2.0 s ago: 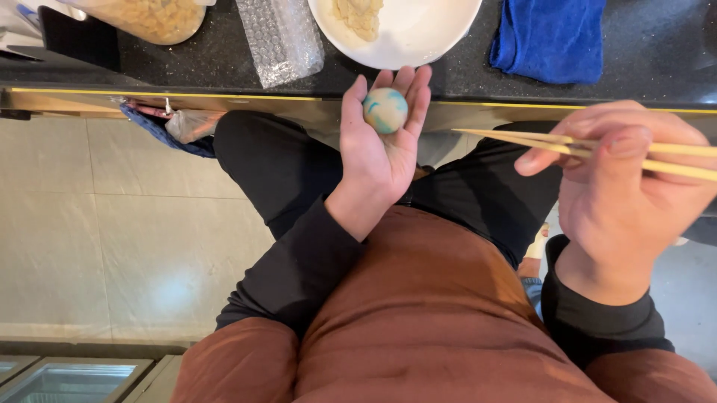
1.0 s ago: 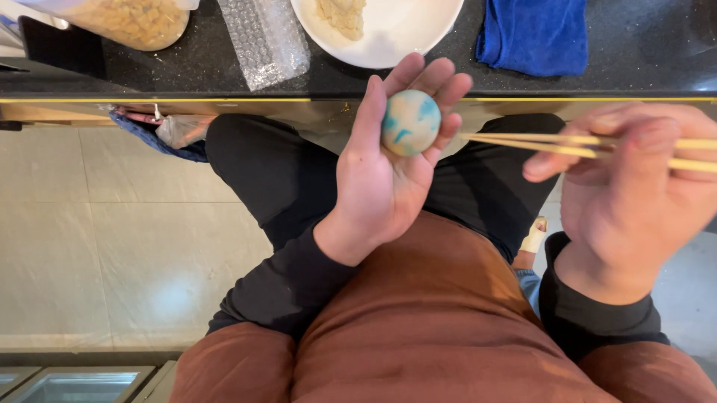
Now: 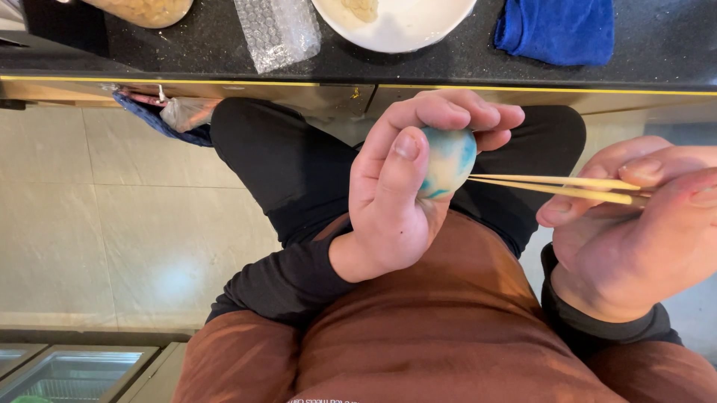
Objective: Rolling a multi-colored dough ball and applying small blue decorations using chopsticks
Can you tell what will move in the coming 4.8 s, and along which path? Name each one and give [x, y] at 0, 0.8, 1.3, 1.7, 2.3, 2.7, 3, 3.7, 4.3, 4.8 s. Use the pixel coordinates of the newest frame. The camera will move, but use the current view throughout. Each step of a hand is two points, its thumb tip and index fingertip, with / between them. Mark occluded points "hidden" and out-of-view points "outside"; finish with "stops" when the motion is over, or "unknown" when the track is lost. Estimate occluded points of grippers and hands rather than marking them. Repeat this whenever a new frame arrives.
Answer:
left hand: [415, 137]/[461, 125] [417, 137]/[466, 129] [417, 135]/[466, 130] [416, 138]/[467, 132] [415, 140]/[467, 134] [416, 142]/[469, 135] [415, 143]/[468, 136] [418, 142]/[472, 140] [420, 141]/[474, 138] [418, 141]/[468, 136]
right hand: [708, 183]/[634, 184] [703, 183]/[635, 181] [703, 180]/[631, 177] [703, 179]/[634, 169] [704, 176]/[633, 167] [700, 176]/[632, 170] [696, 174]/[627, 167] [692, 166]/[624, 172] [695, 164]/[629, 182] [697, 163]/[630, 185]

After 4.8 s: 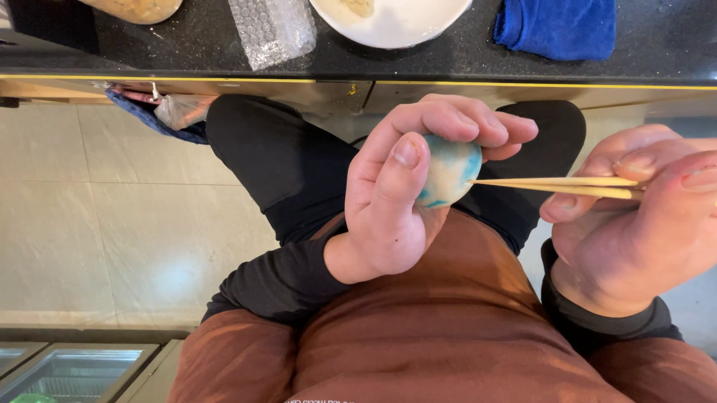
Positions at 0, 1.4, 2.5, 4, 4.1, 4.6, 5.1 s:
blue and cream marbled dough ball: [448, 170] [443, 161] [447, 146] [443, 151] [443, 153] [440, 159] [439, 160]
pair of pointed wooden chopsticks: [614, 187] [620, 188] [609, 194] [616, 192] [612, 188] [602, 194] [597, 198]
left hand: [416, 142]/[468, 136] [406, 131]/[465, 122] [419, 99]/[492, 96] [407, 103]/[485, 104] [406, 110]/[481, 105] [405, 129]/[472, 114] [405, 134]/[470, 116]
right hand: [704, 163]/[633, 184] [672, 166]/[637, 176] [705, 203]/[636, 184] [673, 168]/[639, 188] [699, 173]/[635, 180] [702, 175]/[625, 184] [689, 177]/[624, 195]

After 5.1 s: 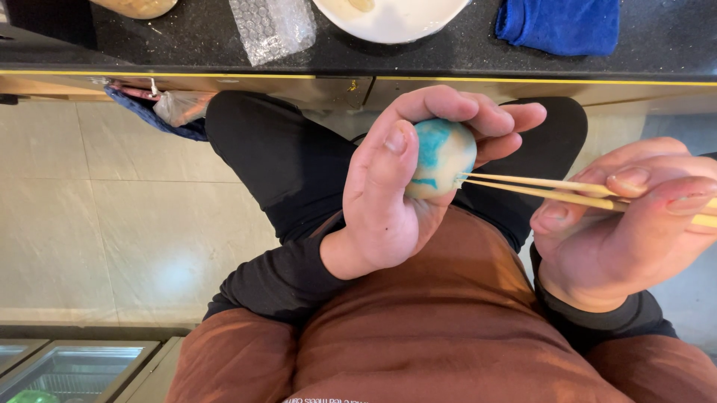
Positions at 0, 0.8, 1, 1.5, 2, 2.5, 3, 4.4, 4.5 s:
blue and cream marbled dough ball: [440, 158] [440, 157] [439, 156] [440, 156] [438, 157] [438, 155] [431, 123] [449, 117] [456, 116]
pair of pointed wooden chopsticks: [599, 196] [598, 192] [600, 190] [596, 191] [597, 193] [601, 194] [645, 175] [570, 104] [573, 120]
left hand: [405, 132]/[471, 113] [400, 126]/[469, 111] [399, 128]/[469, 112] [398, 128]/[468, 112] [399, 128]/[467, 112] [400, 128]/[467, 109] [394, 91]/[434, 76] [434, 105]/[467, 72] [439, 107]/[474, 72]
right hand: [694, 175]/[627, 193] [700, 170]/[626, 182] [705, 174]/[623, 180] [687, 167]/[621, 180] [575, 170]/[691, 185] [680, 167]/[626, 187] [664, 154]/outside [558, 91]/[567, 79] [558, 105]/[567, 93]

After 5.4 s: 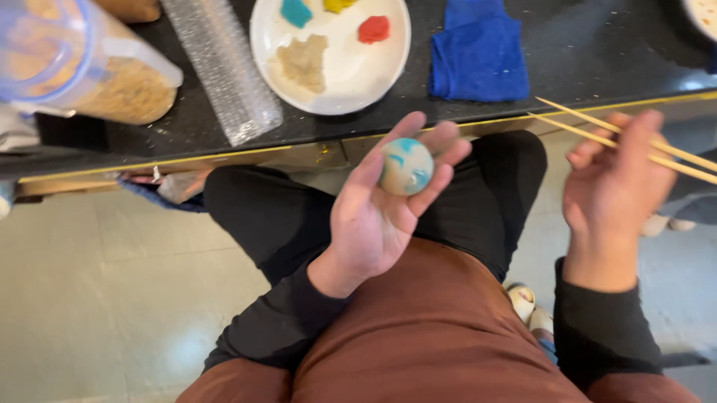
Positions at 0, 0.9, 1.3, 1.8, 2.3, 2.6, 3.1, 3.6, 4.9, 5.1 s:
blue and cream marbled dough ball: [406, 166] [399, 189] [402, 195] [400, 197] [392, 196] [387, 197] [383, 198] stops
pair of pointed wooden chopsticks: [627, 141] [538, 242] [538, 247] [539, 244] [547, 233] [540, 233] [535, 229] [532, 227] stops
left hand: [381, 153]/[418, 118] [362, 167]/[428, 140] [361, 172]/[434, 144] [358, 173]/[432, 147] [353, 177]/[419, 145] [350, 184]/[411, 145] [349, 190]/[402, 145] stops
right hand: [647, 119]/[611, 121] [594, 250]/[566, 224] [590, 255]/[566, 227] [588, 247]/[559, 225] [606, 225]/[568, 223] [599, 222]/[561, 224] [591, 217]/[553, 218] [585, 212]/[548, 216] [575, 208]/[538, 216] [576, 211]/[540, 218]

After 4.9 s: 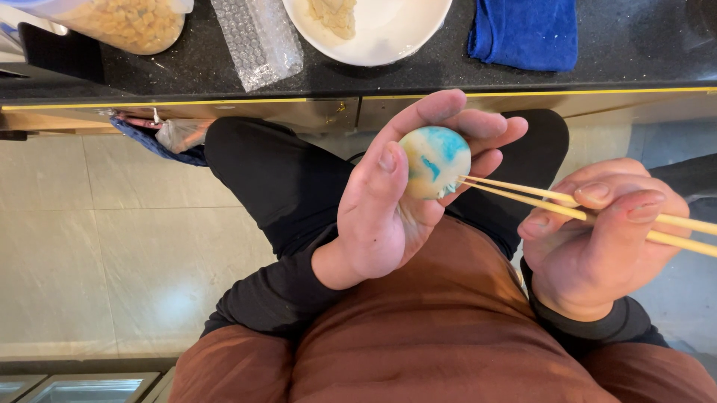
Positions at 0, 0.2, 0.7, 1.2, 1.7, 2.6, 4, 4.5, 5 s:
blue and cream marbled dough ball: [435, 162] [434, 163] [436, 160] [437, 159] [435, 159] [432, 123] [467, 155] stops
pair of pointed wooden chopsticks: [585, 209] [584, 210] [584, 214] [589, 220] [591, 221] [608, 100] [618, 235] [609, 234] [606, 231]
left hand: [397, 149]/[460, 101] [396, 150]/[460, 101] [398, 147]/[461, 99] [402, 147]/[462, 97] [400, 144]/[460, 97] [403, 99]/[449, 85] [438, 139]/[492, 108] stops
right hand: [650, 192]/[594, 199] [650, 195]/[595, 201] [659, 203]/[608, 205] [668, 209]/[597, 214] [677, 215]/[605, 215] [625, 78]/[610, 81] [678, 246]/[642, 220] [672, 235]/[624, 214] [669, 236]/[624, 211]

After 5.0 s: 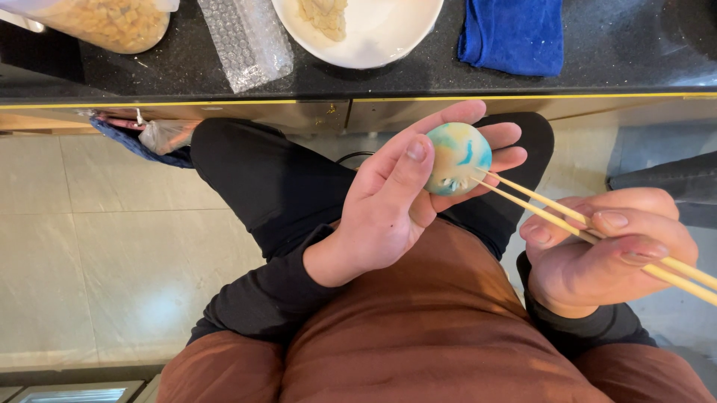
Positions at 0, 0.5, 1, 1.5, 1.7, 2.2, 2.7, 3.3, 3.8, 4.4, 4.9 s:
blue and cream marbled dough ball: [458, 159] [446, 152] [450, 159] [450, 162] [450, 161] [450, 161] [452, 161] [452, 163] [450, 164] [447, 152] [444, 143]
pair of pointed wooden chopsticks: [594, 231] [595, 216] [595, 210] [592, 210] [593, 210] [592, 208] [593, 209] [595, 215] [590, 227] [617, 221] [607, 99]
left hand: [427, 143]/[483, 111] [423, 147]/[461, 101] [429, 153]/[474, 111] [429, 155]/[476, 113] [430, 153]/[474, 112] [430, 153]/[476, 112] [429, 154]/[477, 111] [433, 155]/[478, 113] [431, 156]/[475, 114] [421, 143]/[463, 101] [423, 141]/[459, 97]
right hand: [654, 235]/[610, 211] [664, 207]/[613, 205] [662, 195]/[609, 202] [657, 195]/[602, 200] [659, 196]/[605, 200] [663, 193]/[604, 198] [663, 192]/[605, 198] [665, 201]/[609, 205] [653, 208]/[596, 216] [683, 209]/[645, 213] [624, 76]/[605, 82]

